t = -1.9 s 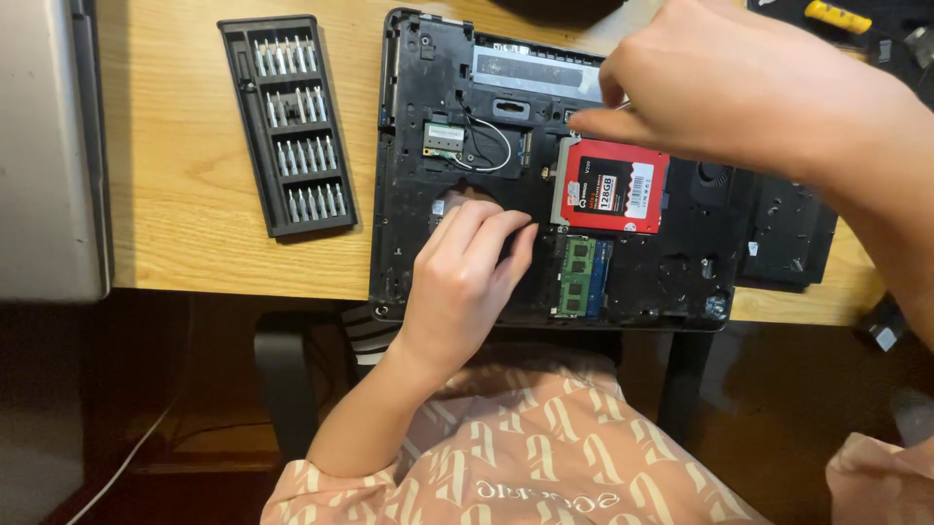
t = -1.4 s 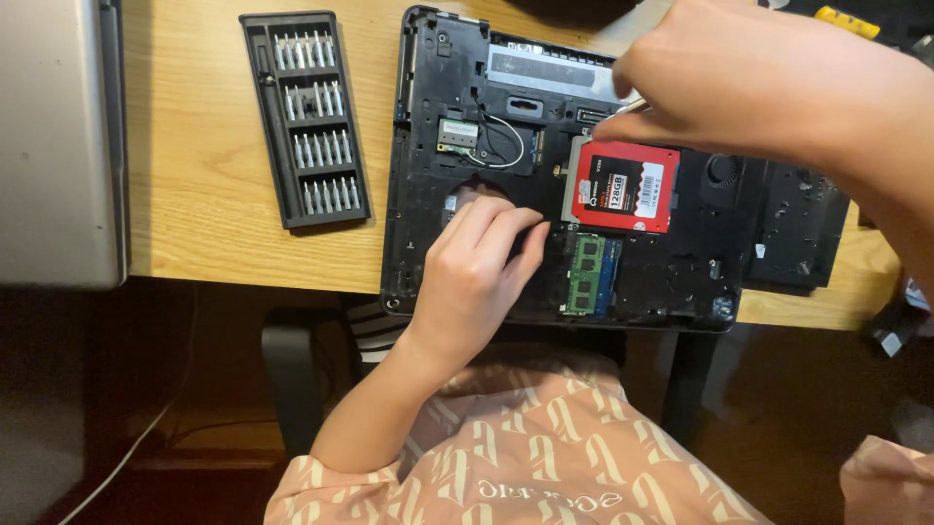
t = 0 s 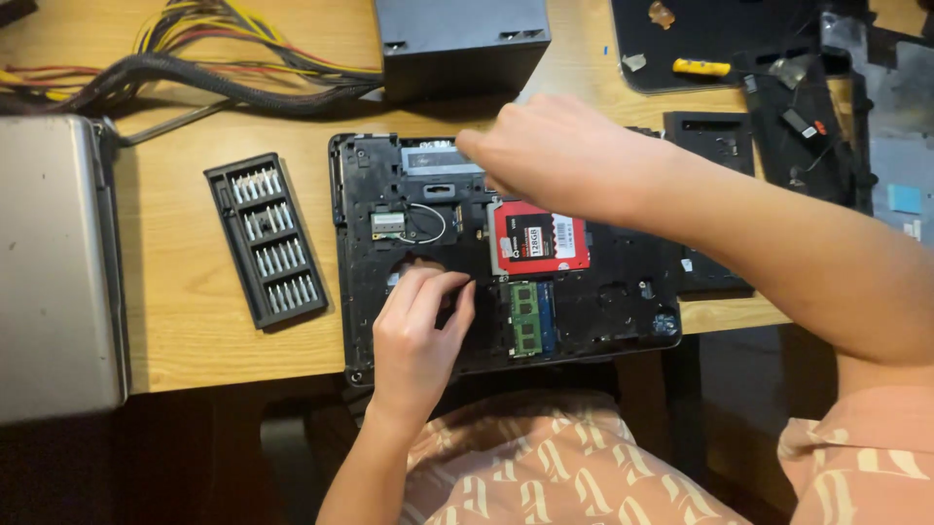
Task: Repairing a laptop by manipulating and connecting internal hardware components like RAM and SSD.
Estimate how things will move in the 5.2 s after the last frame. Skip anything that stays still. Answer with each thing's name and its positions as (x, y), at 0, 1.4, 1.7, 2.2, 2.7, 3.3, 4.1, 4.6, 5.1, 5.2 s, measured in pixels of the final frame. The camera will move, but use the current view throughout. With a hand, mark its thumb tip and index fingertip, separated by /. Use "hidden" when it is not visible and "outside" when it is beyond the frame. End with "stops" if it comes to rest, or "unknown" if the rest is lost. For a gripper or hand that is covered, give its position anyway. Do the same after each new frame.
silver precision screwdriver: hidden (527, 176) (509, 177) (497, 183) (500, 166) (519, 156) (630, 332) (653, 367) (650, 376) (650, 381)
left hand: (471, 288)/(462, 279) (465, 292)/(454, 283) (464, 287)/(452, 282) (463, 289)/(452, 282) (465, 289)/(453, 280) (462, 290)/(450, 281) (562, 363)/(556, 348) (574, 383)/(580, 359) stops
right hand: (496, 179)/(504, 158) (536, 180)/(530, 173) (526, 197)/(508, 167) (511, 198)/(499, 182) (502, 199)/(500, 186) (521, 202)/(516, 186) (578, 356)/(582, 343) (595, 366)/(602, 357) stops

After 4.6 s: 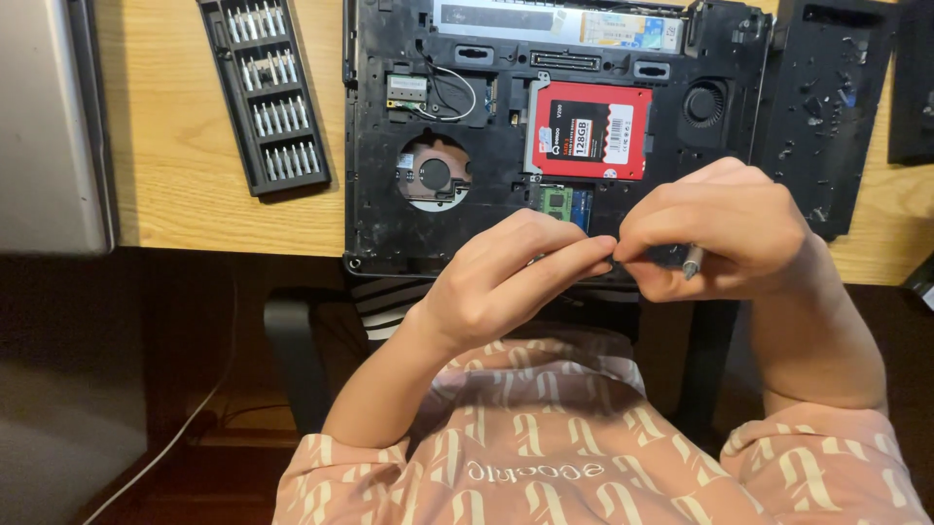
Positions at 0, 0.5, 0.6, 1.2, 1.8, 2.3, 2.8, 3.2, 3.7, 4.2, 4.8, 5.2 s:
silver precision screwdriver: (693, 261) (687, 270) (686, 275) (688, 279) (878, 45) (931, 54) (685, 239) (621, 245) (622, 255) (614, 258) (618, 250) (624, 249)
left hand: (592, 269)/(603, 232) (587, 273)/(604, 229) (587, 275)/(604, 232) (591, 278)/(607, 235) (575, 233)/(571, 221) (570, 216)/(559, 206) (559, 229)/(548, 218) (536, 230)/(529, 217) (544, 245)/(542, 232) (543, 249)/(545, 232) (550, 234)/(560, 224) (560, 241)/(567, 224)
right hand: (621, 256)/(631, 242) (627, 250)/(636, 240) (628, 252)/(636, 241) (635, 254)/(641, 242) (840, 59)/(849, 59) (915, 73)/(911, 48) (690, 248)/(684, 220) (622, 260)/(613, 237) (615, 268)/(612, 243) (613, 272)/(615, 247) (610, 258)/(613, 234) (613, 246)/(624, 226)

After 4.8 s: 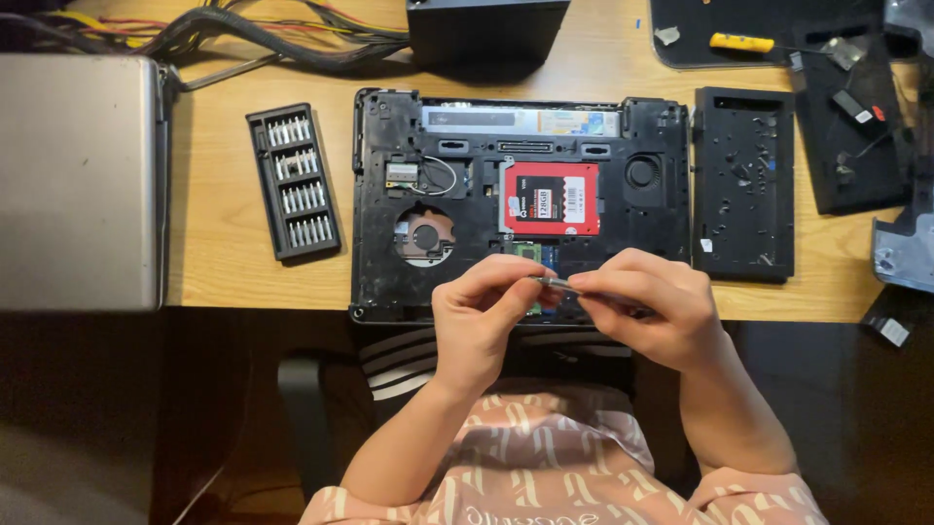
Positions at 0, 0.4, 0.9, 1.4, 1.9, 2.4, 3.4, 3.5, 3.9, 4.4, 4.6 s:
silver precision screwdriver: (587, 292) (591, 290) (610, 139) (554, 132) (538, 136) (533, 135) (512, 141) stops
left hand: (530, 282)/(538, 274) (538, 287)/(543, 273) (524, 223)/(499, 182) (524, 212)/(489, 157) (512, 203)/(486, 153) (510, 203)/(486, 152) (504, 202)/(489, 156) stops
right hand: (582, 300)/(579, 278) (583, 289)/(587, 270) (614, 161)/(593, 134) (568, 145)/(553, 124) (552, 144)/(541, 126) (550, 146)/(543, 123) (539, 135)/(545, 118) (532, 146)/(552, 122) (523, 145)/(547, 112) (526, 130)/(540, 114) (526, 156)/(560, 125)

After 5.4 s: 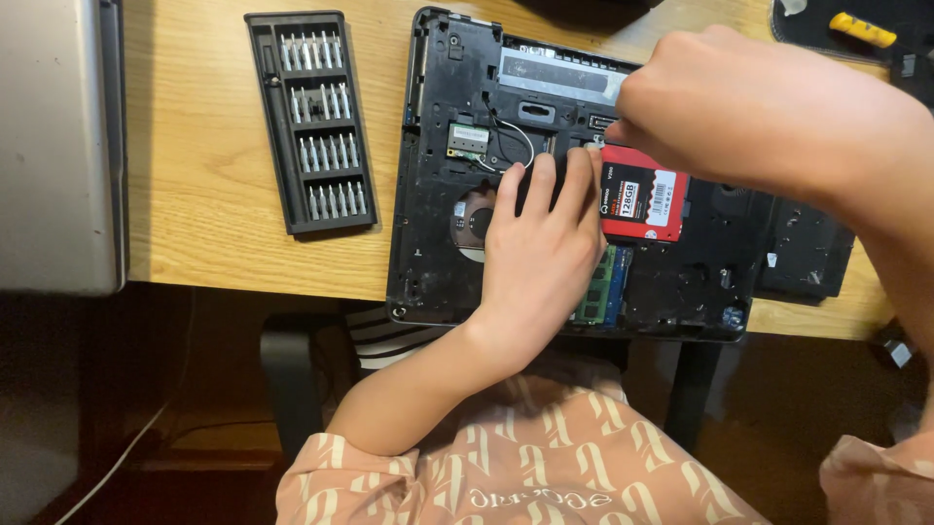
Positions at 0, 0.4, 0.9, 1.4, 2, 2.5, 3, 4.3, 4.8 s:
silver precision screwdriver: (619, 136) (618, 137) (613, 139) (613, 135) (666, 110) (790, 198) (829, 191) (697, 266) (674, 260)
left hand: (585, 216)/(584, 152) (586, 217)/(586, 151) (586, 218)/(588, 150) (584, 218)/(586, 153) (592, 221)/(598, 157) (602, 330)/(621, 283) (604, 336)/(630, 285) (633, 317)/(661, 268) (630, 315)/(662, 269)
right hand: (651, 140)/(681, 130) (668, 138)/(690, 133) (648, 140)/(681, 129) (642, 146)/(678, 130) (678, 130)/(685, 104) (794, 220)/(799, 215) (827, 204)/(809, 207) (742, 311)/(716, 268) (730, 309)/(690, 261)

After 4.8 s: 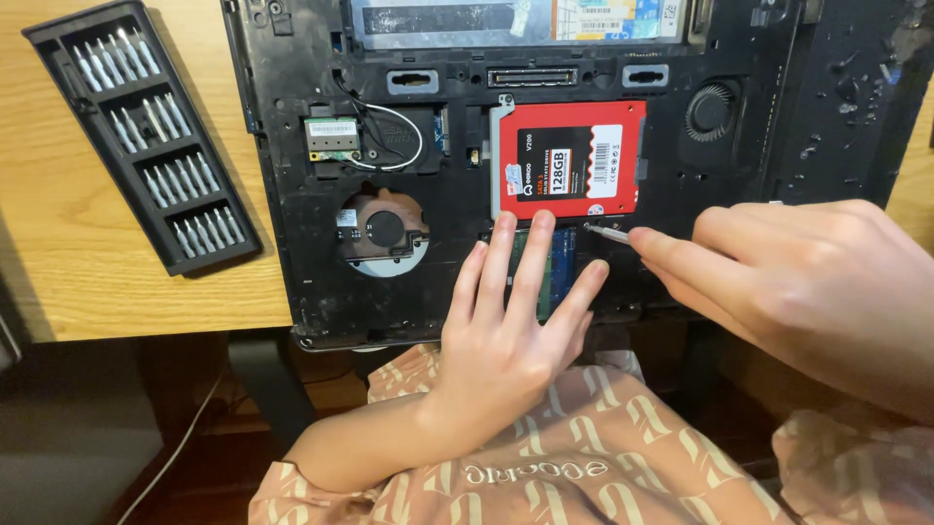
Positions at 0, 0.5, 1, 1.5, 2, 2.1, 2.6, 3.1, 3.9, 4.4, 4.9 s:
silver precision screwdriver: (625, 238) (591, 228) (600, 225) (593, 223) (669, 203) (685, 199) (762, 178) (842, 388) (717, 365) (829, 328) (825, 323)
left hand: (575, 307)/(601, 257) (572, 311)/(598, 255) (571, 309)/(597, 256) (570, 305)/(596, 256) (562, 307)/(580, 262) (552, 299)/(560, 262) (580, 313)/(581, 265) (585, 317)/(579, 266) (598, 313)/(580, 255) (591, 314)/(578, 257) (584, 314)/(576, 257)
right hand: (693, 299)/(644, 238) (659, 279)/(649, 236) (686, 263)/(651, 227) (672, 264)/(648, 223) (667, 284)/(646, 245) (675, 284)/(655, 246) (818, 236)/(757, 212) (857, 433)/(827, 400) (653, 360)/(673, 322) (772, 296)/(770, 274) (788, 291)/(787, 277)

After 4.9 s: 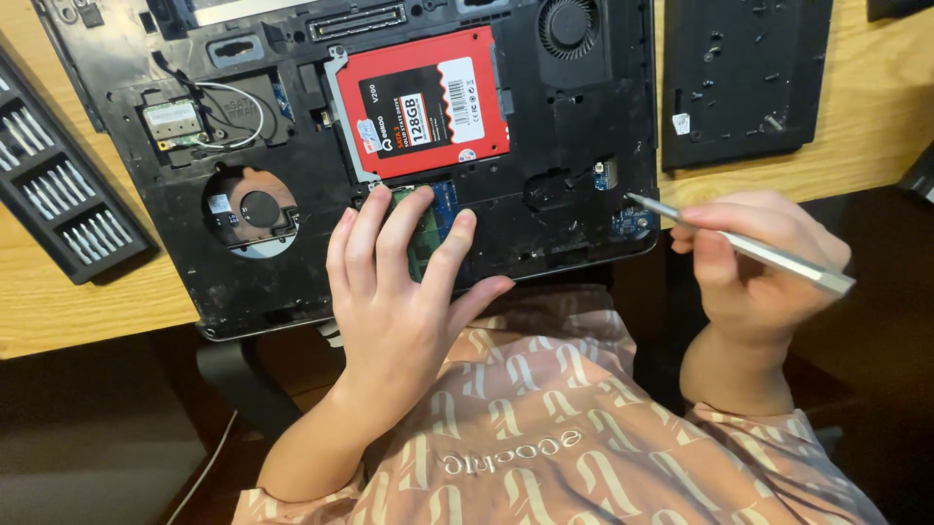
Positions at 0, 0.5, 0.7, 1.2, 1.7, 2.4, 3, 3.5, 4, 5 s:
silver precision screwdriver: (744, 245) outside outside outside outside stops
black laptop with exposed underside: (372, 128) (372, 128) (372, 128) (372, 128) (372, 128) (398, 106) (408, 121) (402, 98) (384, 91) (384, 91)
left hand: (502, 282)/(466, 220) (500, 279)/(463, 217) (499, 281)/(459, 220) (511, 288)/(468, 231) (504, 267)/(480, 232) (359, 304)/(322, 250) (333, 314)/(282, 261) (312, 310)/(261, 267) (248, 307)/(174, 263) (305, 287)/(233, 243)
right hand: (698, 216)/(705, 204) (718, 32)/outside outside outside (491, 221)/(474, 170) (575, 265)/(562, 232) (610, 249)/(626, 212) (616, 212)/(628, 179) (617, 205)/(626, 170) (652, 217)/(675, 188)

